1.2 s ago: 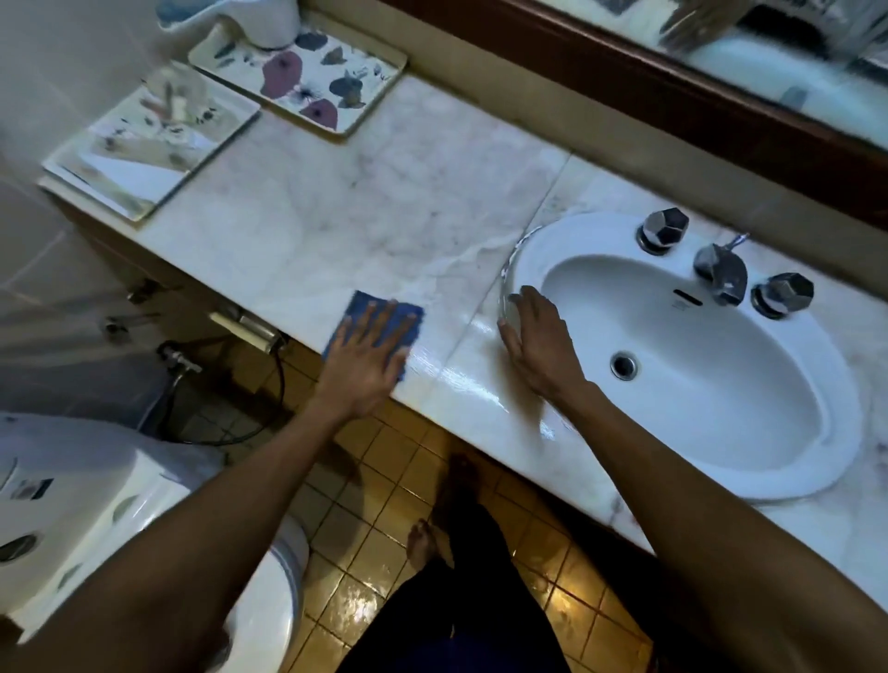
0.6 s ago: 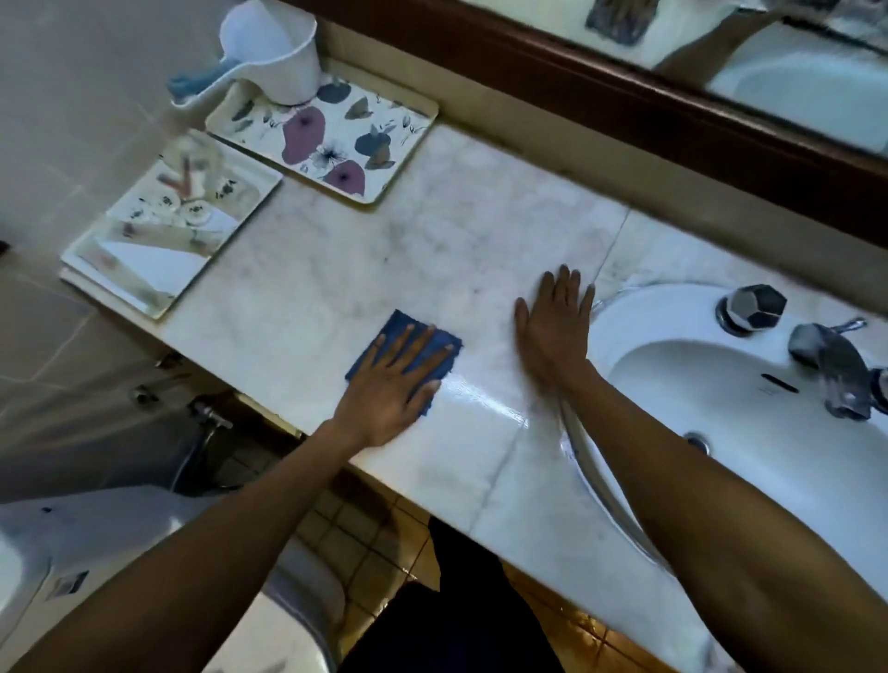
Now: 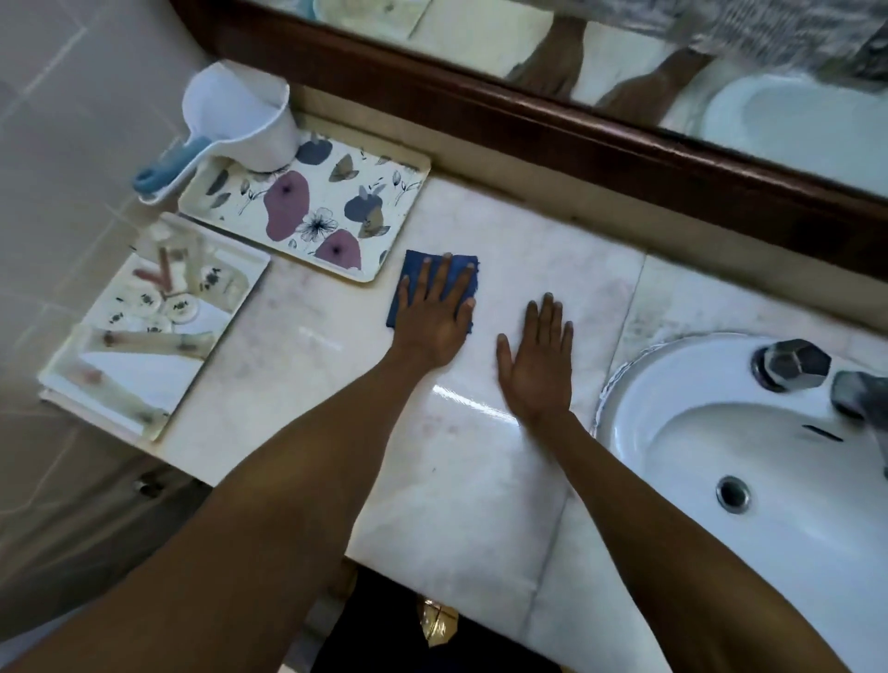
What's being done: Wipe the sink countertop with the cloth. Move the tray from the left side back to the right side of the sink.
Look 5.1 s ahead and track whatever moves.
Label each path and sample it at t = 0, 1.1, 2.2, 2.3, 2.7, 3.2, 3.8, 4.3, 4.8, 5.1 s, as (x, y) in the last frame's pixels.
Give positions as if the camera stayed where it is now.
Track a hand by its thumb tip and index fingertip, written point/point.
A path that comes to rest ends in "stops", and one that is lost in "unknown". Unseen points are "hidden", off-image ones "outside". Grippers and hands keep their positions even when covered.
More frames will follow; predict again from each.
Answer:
white tray of toiletries: (155, 326) (149, 327) (222, 379) (251, 384) (494, 518) outside outside outside outside outside
left hand: (468, 302)/(462, 266) (101, 379)/(29, 382) (159, 418)/(91, 363) (187, 415)/(118, 350) (382, 490)/(344, 388) (827, 600)/(846, 458) outside outside outside outside
right hand: (508, 337)/(538, 307) (224, 277)/(241, 271) (279, 361)/(314, 292) (316, 373)/(348, 308) (586, 539)/(663, 455) outside outside outside outside outside

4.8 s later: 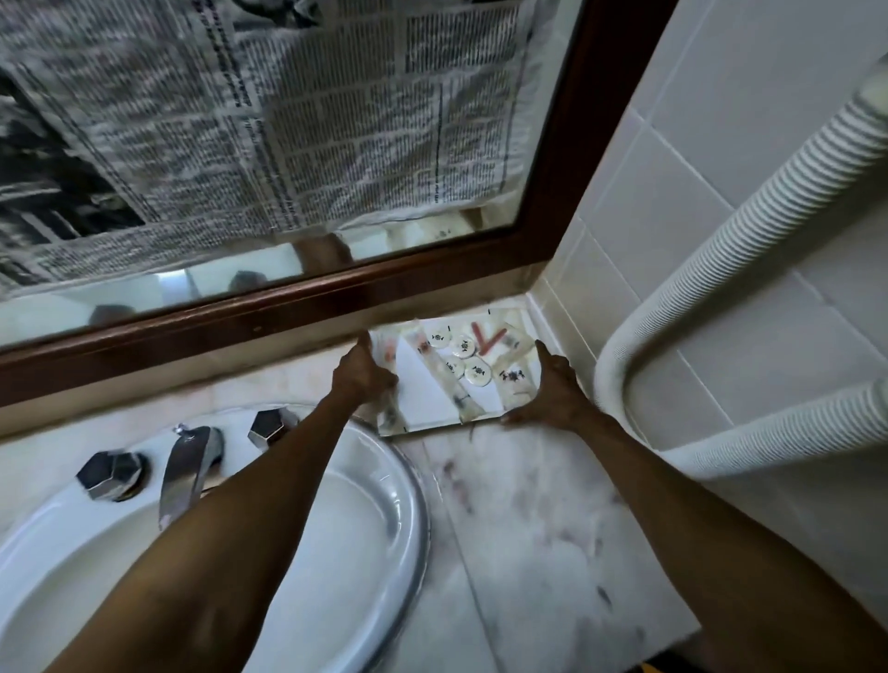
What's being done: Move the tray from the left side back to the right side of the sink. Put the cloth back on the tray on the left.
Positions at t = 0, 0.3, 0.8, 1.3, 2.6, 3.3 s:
white tray of toiletries: (454, 372) (468, 361) (467, 352) (441, 372) hidden hidden
left hand: (397, 380)/(365, 339) (416, 374)/(370, 336) (422, 366)/(389, 344) (195, 420)/(195, 403) outside outside
right hand: (497, 421)/(546, 340) (506, 408)/(540, 346) (525, 391)/(550, 334) (268, 413)/(267, 380) outside outside

